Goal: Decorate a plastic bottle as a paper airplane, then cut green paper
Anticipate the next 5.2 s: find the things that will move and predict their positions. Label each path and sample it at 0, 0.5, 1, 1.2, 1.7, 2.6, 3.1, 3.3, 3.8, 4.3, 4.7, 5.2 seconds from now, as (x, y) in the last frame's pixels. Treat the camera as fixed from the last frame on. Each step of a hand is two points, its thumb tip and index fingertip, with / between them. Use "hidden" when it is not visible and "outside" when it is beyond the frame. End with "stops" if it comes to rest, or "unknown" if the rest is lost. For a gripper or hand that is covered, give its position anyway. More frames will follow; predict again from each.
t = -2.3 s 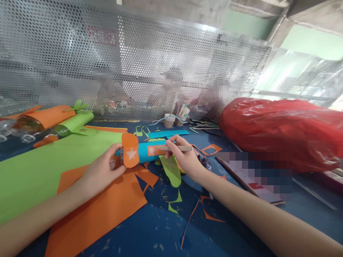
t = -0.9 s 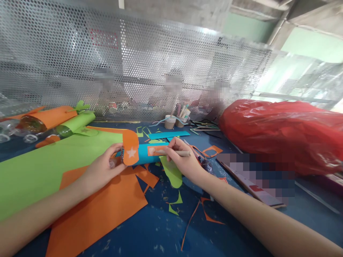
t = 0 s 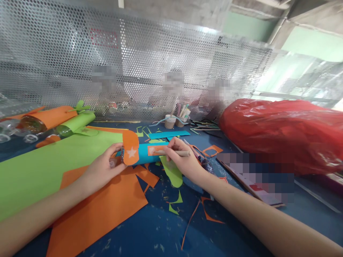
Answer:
silver marker pen: (174, 152) (174, 152) (173, 153) (174, 152) (173, 153) (174, 152) (174, 152) (175, 152) (175, 152) (173, 153) (174, 152) (181, 148)
right hand: (164, 147)/(170, 152) (163, 147)/(169, 152) (163, 148)/(169, 152) (164, 147)/(169, 152) (163, 148)/(169, 152) (164, 148)/(171, 153) (165, 148)/(171, 153) (165, 148)/(171, 153) (165, 148)/(171, 154) (163, 149)/(169, 153) (164, 146)/(170, 151) (169, 143)/(173, 145)

